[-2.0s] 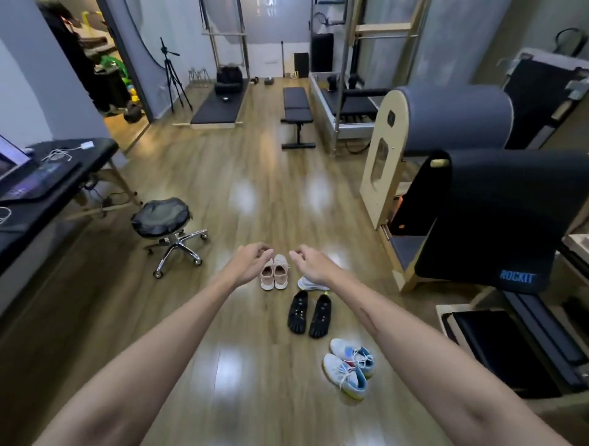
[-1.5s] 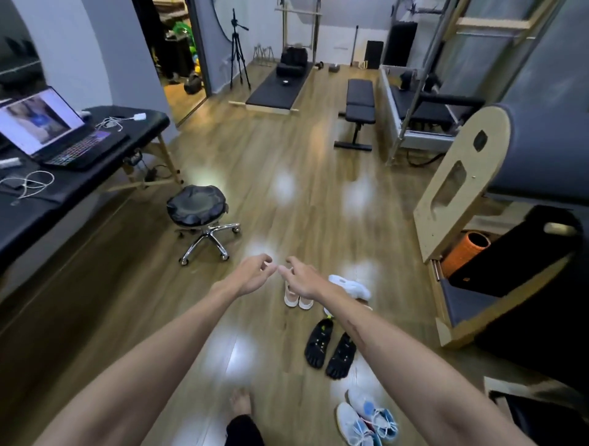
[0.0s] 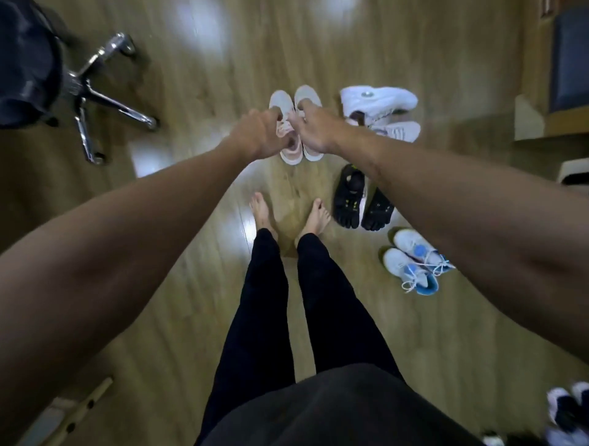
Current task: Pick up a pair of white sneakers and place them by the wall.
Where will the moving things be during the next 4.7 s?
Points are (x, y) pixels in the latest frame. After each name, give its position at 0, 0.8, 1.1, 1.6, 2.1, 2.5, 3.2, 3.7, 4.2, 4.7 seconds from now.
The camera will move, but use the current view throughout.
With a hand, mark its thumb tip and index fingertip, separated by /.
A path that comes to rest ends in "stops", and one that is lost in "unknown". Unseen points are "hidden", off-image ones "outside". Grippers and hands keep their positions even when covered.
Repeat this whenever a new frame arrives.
white sneaker with orange accents: (286, 127) (284, 122) (284, 121) (276, 116) (275, 17) outside hidden hidden hidden outside
white sneaker with orange accents: (309, 115) (308, 117) (309, 117) (315, 122) (363, 37) outside hidden hidden outside outside
left hand: (291, 137)/(274, 122) (296, 154)/(294, 147) (298, 154)/(294, 147) (287, 134)/(279, 127) (296, 32)/(281, 30) outside unknown
right hand: (291, 116)/(302, 111) (307, 143)/(310, 136) (304, 147)/(308, 137) (306, 135)/(314, 132) (355, 40)/(371, 54) outside unknown

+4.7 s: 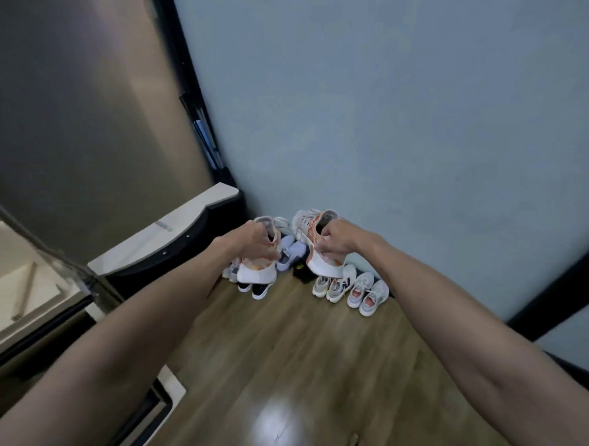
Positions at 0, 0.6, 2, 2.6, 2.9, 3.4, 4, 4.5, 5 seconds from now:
white sneaker with orange accents: (262, 246) (254, 208) (274, 258) (277, 275) (277, 276) (272, 267) (272, 267) hidden hidden
white sneaker with orange accents: (321, 240) (288, 191) (280, 245) (281, 269) (280, 272) (273, 260) (273, 260) hidden hidden
left hand: (281, 248)/(277, 244) (263, 221)/(251, 222) (268, 272)/(268, 270) (271, 291)/(274, 293) (269, 292)/(271, 293) (268, 276)/(269, 276) (244, 192)/(245, 192) (193, 101)/(196, 102) (143, 95)/(141, 92)
right hand: (317, 247)/(333, 247) (284, 217)/(295, 217) (284, 278)/(286, 273) (281, 296)/(283, 294) (276, 300)/(280, 297) (276, 279)/(278, 283) (245, 191)/(251, 191) (193, 94)/(196, 98) (148, 96)/(138, 97)

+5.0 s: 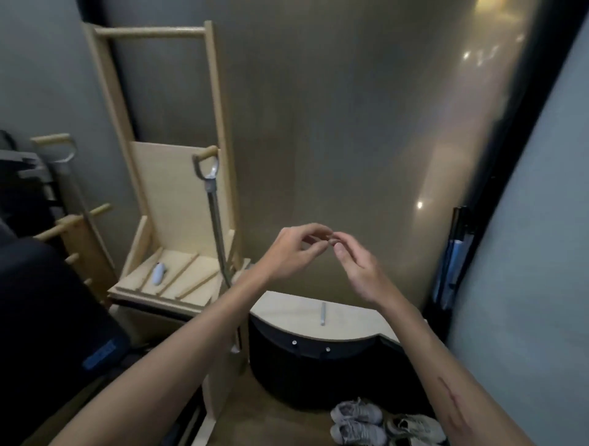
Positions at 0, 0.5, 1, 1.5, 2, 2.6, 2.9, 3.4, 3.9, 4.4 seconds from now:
left hand: (327, 243)/(332, 235) outside unknown
right hand: (335, 245)/(328, 235) outside unknown

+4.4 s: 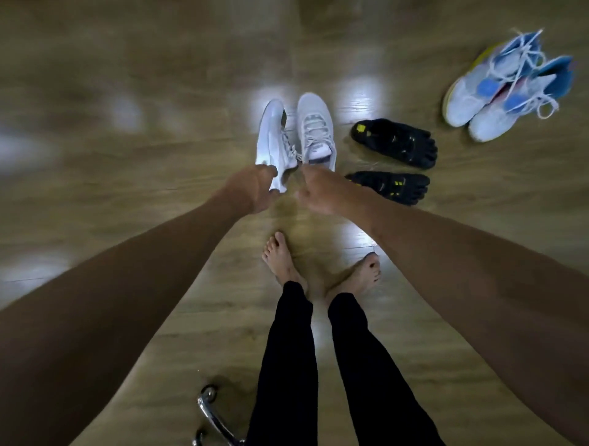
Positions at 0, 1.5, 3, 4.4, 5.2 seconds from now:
all-white sneaker: (273, 143) (290, 98) hidden hidden hidden
all-white sneaker: (316, 134) (355, 108) hidden hidden hidden
left hand: (275, 189)/(270, 173) (313, 107)/(289, 92) unknown
right hand: (297, 191)/(304, 184) (367, 115)/(359, 77) unknown

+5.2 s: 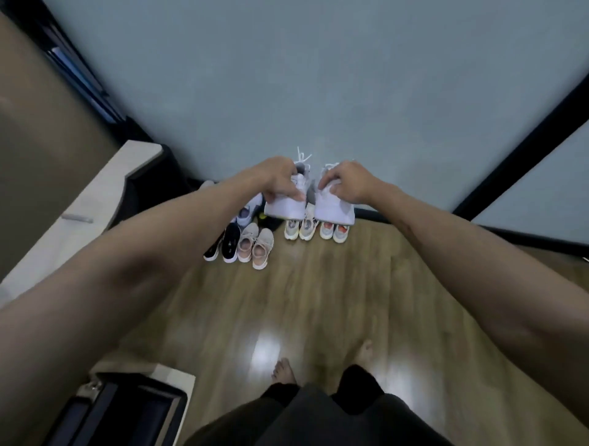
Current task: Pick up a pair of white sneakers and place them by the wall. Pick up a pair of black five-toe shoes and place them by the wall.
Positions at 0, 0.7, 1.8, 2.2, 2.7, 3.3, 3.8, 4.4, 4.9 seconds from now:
all-white sneaker: (288, 194) (277, 223) (280, 258) stops
all-white sneaker: (333, 198) (300, 193) (292, 242) (291, 239) (293, 248) (289, 233) stops
left hand: (303, 199)/(292, 184) (271, 223)/(273, 225) (271, 267)/(274, 270) (273, 260)/(268, 260) (280, 268)/(270, 267) (282, 244)/(279, 249) (271, 166)/(272, 173) outside outside
right hand: (338, 186)/(320, 189) (302, 221)/(292, 220) (290, 271)/(286, 265) (285, 264)/(286, 264) (291, 274)/(290, 275) (284, 246)/(287, 248) (273, 167)/(275, 171) outside outside

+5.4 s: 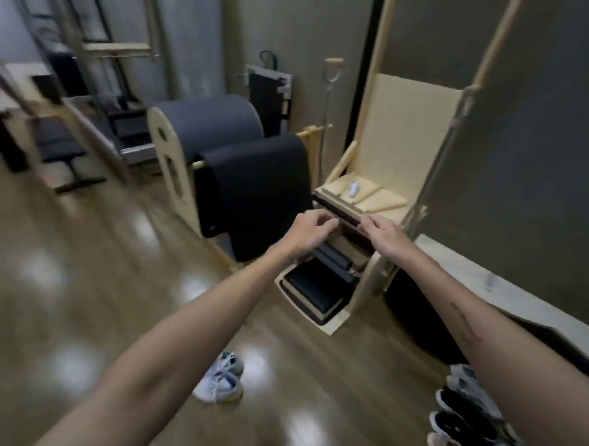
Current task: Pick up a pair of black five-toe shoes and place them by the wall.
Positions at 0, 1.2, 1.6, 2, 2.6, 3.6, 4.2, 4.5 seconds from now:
left hand: (337, 222)/(339, 228) (29, 268)/(30, 271) (34, 225)/(39, 230) (32, 192)/(39, 196) (91, 199)/(96, 202) (129, 261)/(138, 266) (153, 321)/(159, 323) (161, 329)/(161, 330)
right hand: (359, 215)/(353, 227) (79, 255)/(98, 260) (47, 224)/(53, 236) (37, 189)/(42, 200) (96, 197)/(95, 206) (114, 269)/(117, 282) (143, 320)/(145, 328) (141, 330)/(141, 336)

